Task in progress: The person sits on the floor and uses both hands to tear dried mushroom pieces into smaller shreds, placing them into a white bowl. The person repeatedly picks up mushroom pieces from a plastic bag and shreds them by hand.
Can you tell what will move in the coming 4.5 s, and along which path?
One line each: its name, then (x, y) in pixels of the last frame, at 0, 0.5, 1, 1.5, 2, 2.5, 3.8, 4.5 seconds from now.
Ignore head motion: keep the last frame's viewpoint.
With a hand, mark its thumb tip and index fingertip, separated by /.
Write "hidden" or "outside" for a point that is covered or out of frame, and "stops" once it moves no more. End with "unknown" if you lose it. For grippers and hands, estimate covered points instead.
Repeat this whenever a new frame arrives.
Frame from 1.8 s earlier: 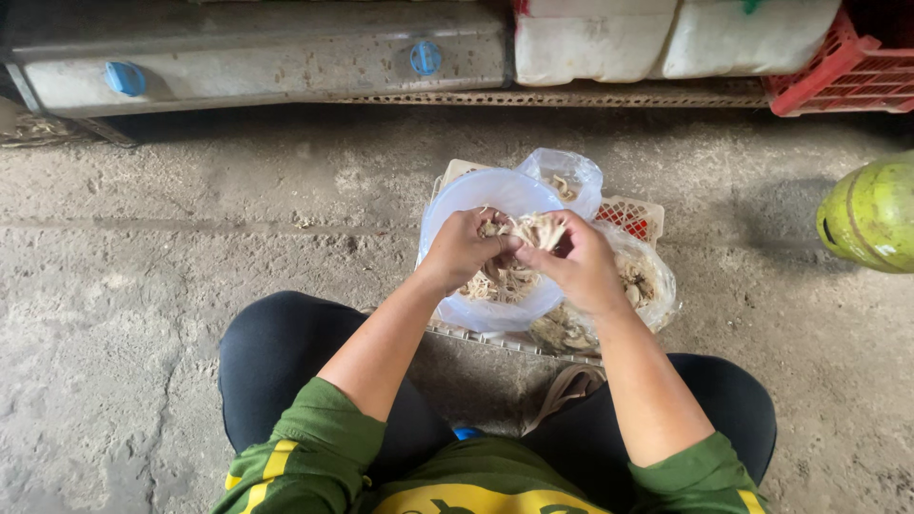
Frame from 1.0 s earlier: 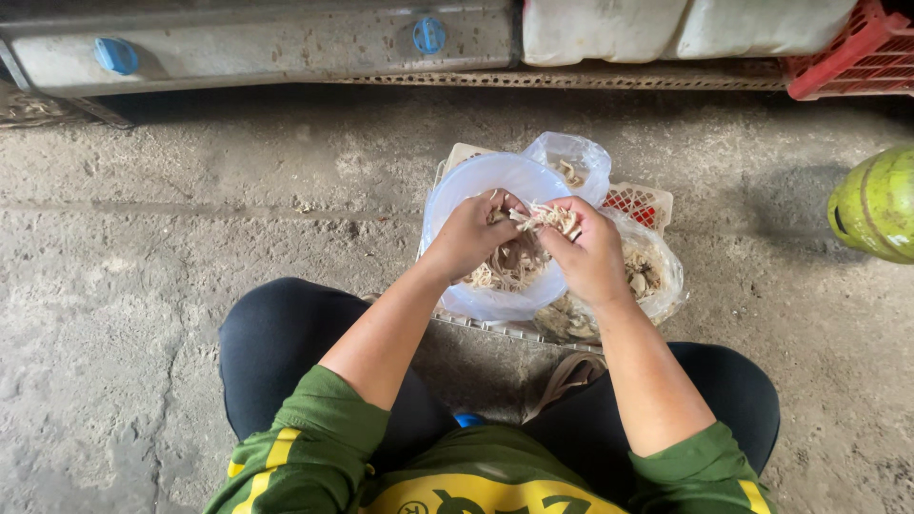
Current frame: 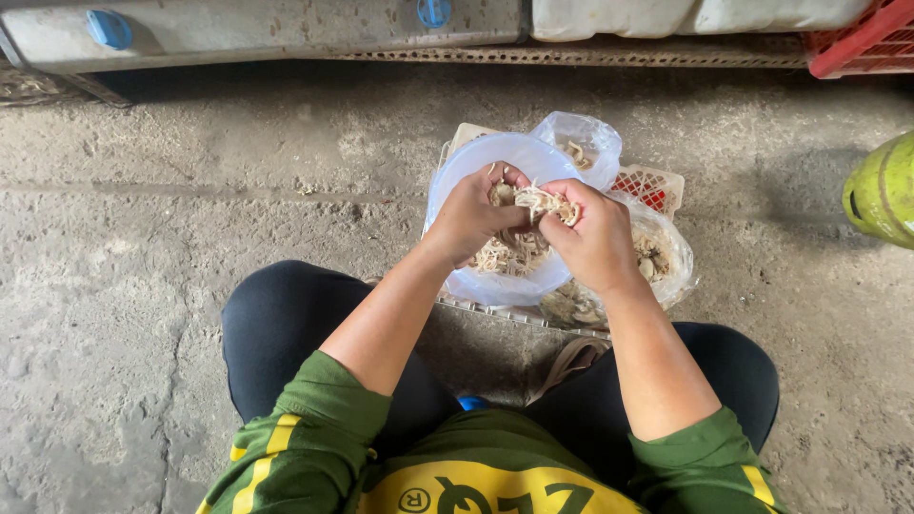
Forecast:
pale fibrous mushroom piece: (528, 200) (498, 186) (504, 182) (493, 173) (505, 181) (529, 197) (535, 210) (529, 200)
left hand: (528, 214)/(525, 191) (505, 200)/(502, 178) (511, 205)/(511, 171) (497, 192)/(491, 158) (511, 200)/(509, 171) (528, 218)/(530, 188) (535, 223)/(529, 204) (525, 213)/(523, 200)
right hand: (547, 216)/(542, 191) (569, 206)/(560, 182) (571, 194)/(564, 183) (504, 224)/(508, 211) (538, 207)/(545, 186) (543, 214)/(539, 194) (552, 231)/(545, 221) (542, 222)/(537, 216)

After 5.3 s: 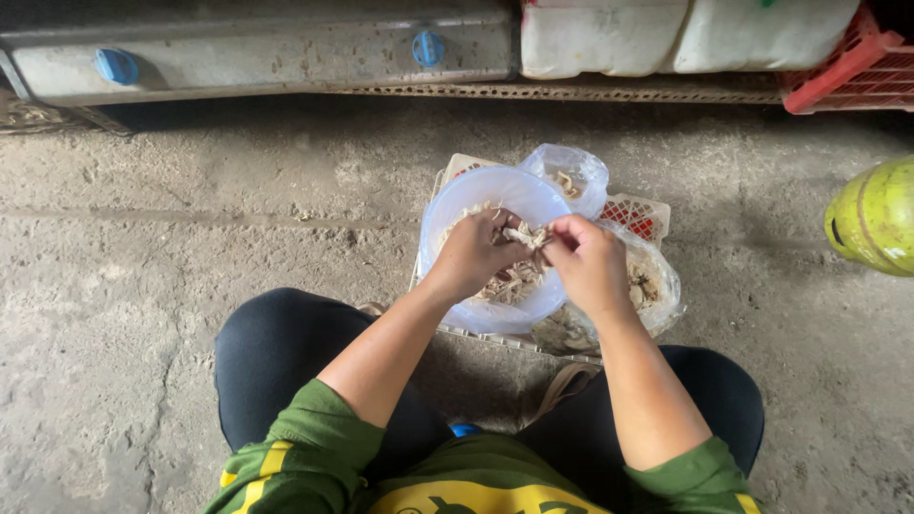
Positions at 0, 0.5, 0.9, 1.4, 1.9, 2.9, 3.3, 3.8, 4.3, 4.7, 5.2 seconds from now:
left hand: (530, 249)/(521, 232) (522, 244)/(515, 236) (524, 260)/(518, 246) (515, 238)/(510, 226) (496, 235)/(515, 210) (523, 237)/(519, 223) (518, 220)/(519, 221) (527, 237)/(525, 230) (520, 228)/(523, 221) (519, 227)/(521, 225) (514, 234)/(528, 222)
right hand: (547, 238)/(546, 234) (540, 238)/(541, 234) (529, 252)/(537, 244) (536, 246)/(534, 221) (545, 233)/(554, 222) (536, 244)/(540, 222) (555, 232)/(550, 212) (547, 226)/(549, 215) (549, 234)/(541, 223) (528, 250)/(522, 215) (531, 242)/(551, 224)

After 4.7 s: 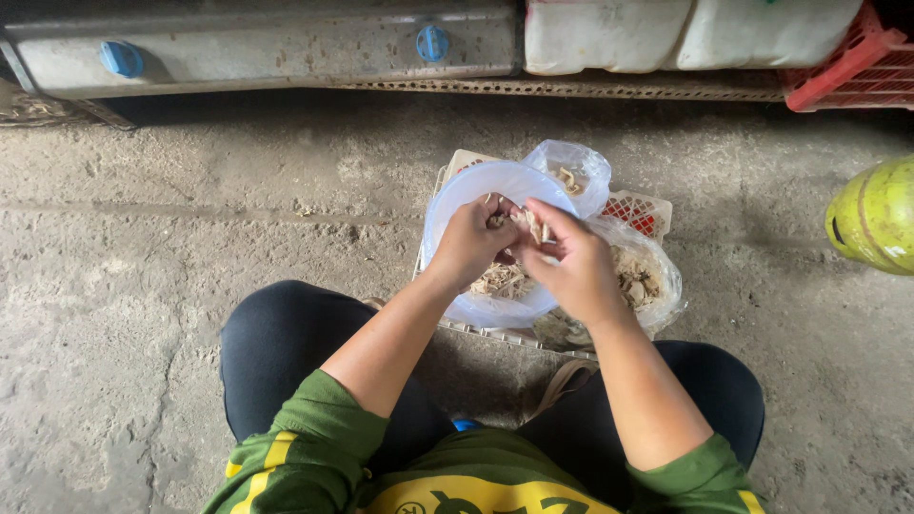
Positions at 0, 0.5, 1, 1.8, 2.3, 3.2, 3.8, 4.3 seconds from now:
left hand: (522, 223)/(523, 221) (516, 230)/(530, 218) (523, 225)/(526, 225) (531, 235)/(525, 232) (527, 228)/(526, 236) (514, 224)/(507, 221) (482, 206)/(479, 194) (499, 206)/(491, 213)
right hand: (530, 246)/(524, 211) (533, 237)/(553, 220) (552, 232)/(548, 211) (550, 234)/(550, 218) (535, 245)/(531, 216) (531, 225)/(532, 210) (533, 230)/(536, 217) (621, 245)/(616, 233)

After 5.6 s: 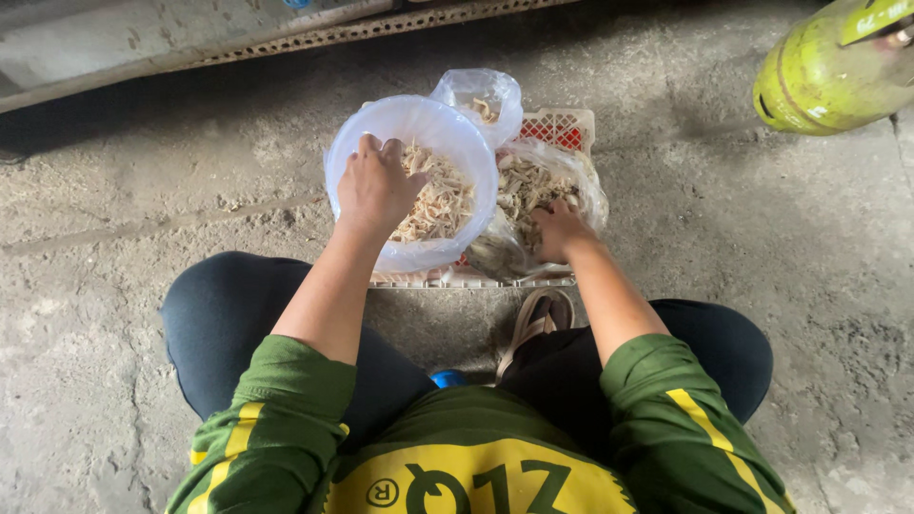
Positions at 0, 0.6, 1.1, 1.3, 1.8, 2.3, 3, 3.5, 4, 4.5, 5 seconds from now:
pale fibrous mushroom piece: hidden (558, 218) (575, 196) (583, 189) (448, 149) (445, 152) (445, 155) (436, 155) stops
left hand: (424, 179)/(396, 151) (419, 181)/(387, 149) (441, 181)/(418, 155) (456, 173)/(451, 161) (436, 148)/(451, 133) (455, 165)/(453, 148) (447, 176)/(445, 158) (448, 170)/(443, 152) (447, 178)/(437, 142) (448, 181)/(436, 161) (446, 174)/(438, 155)
right hand: (528, 263)/(524, 212) (536, 249)/(540, 202) (552, 197)/(550, 178) (566, 187)/(561, 164) (457, 170)/(459, 131) (461, 167)/(457, 137) (462, 159)/(467, 145) (463, 160)/(464, 158) (466, 180)/(450, 138) (475, 155)/(462, 135) (466, 165)/(462, 169)

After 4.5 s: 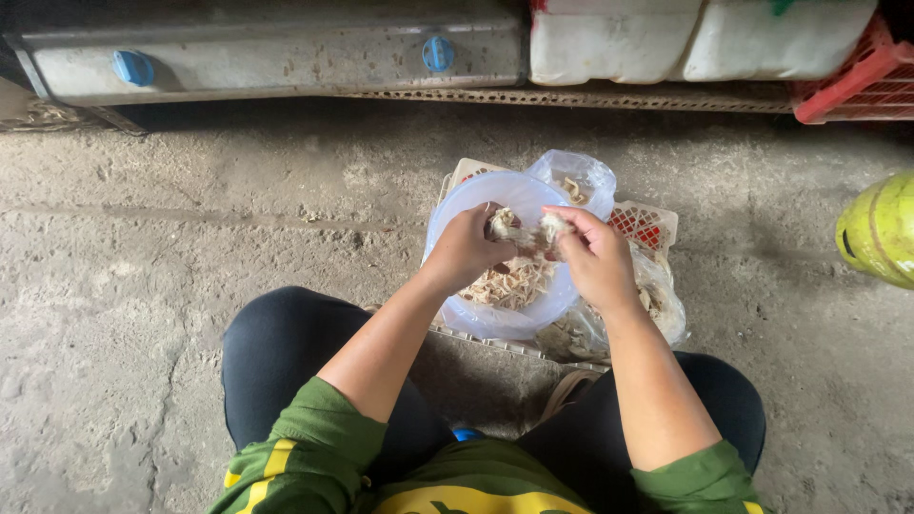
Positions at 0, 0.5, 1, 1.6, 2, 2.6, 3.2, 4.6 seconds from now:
left hand: (521, 250)/(512, 227) (521, 243)/(516, 222) (515, 245)/(515, 220) (523, 233)/(517, 215) stops
right hand: (553, 232)/(544, 209) (540, 238)/(535, 240) (533, 251)/(528, 226) (535, 242)/(533, 218) (541, 237)/(537, 226) (552, 227)/(550, 220) (547, 241)/(538, 223) (538, 241)/(534, 225)

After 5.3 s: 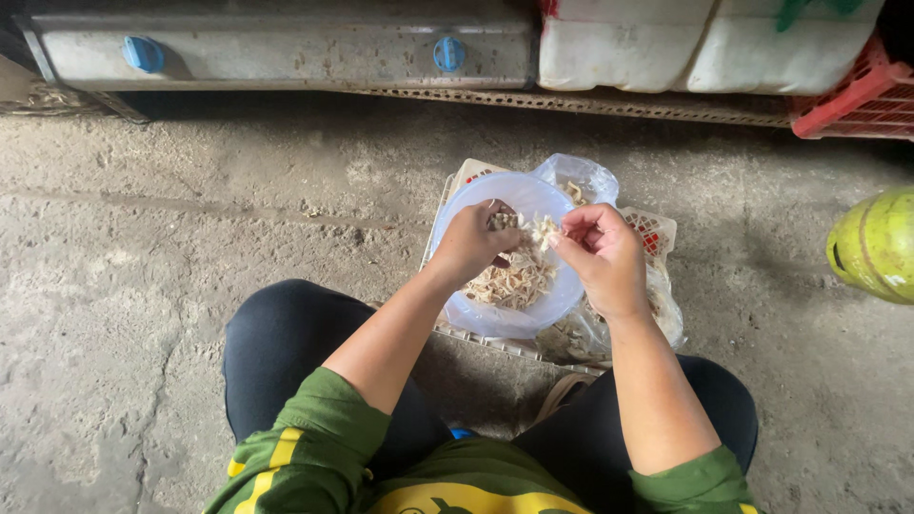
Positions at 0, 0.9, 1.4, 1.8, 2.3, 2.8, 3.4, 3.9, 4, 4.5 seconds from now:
left hand: (527, 235)/(524, 224) (519, 237)/(524, 225) (527, 241)/(529, 228) (515, 237)/(518, 224) (496, 221)/(506, 202) (514, 223)/(521, 207) (524, 228)/(513, 217) (518, 222)/(512, 211) (519, 221)/(514, 210) (514, 223)/(510, 203)
right hand: (555, 240)/(560, 225) (554, 238)/(546, 224) (545, 238)/(543, 226) (544, 249)/(543, 231) (495, 283)/(492, 257) (519, 244)/(531, 213) (554, 224)/(554, 218) (555, 231)/(553, 220) (552, 229)/(550, 224) (549, 226)/(545, 218)

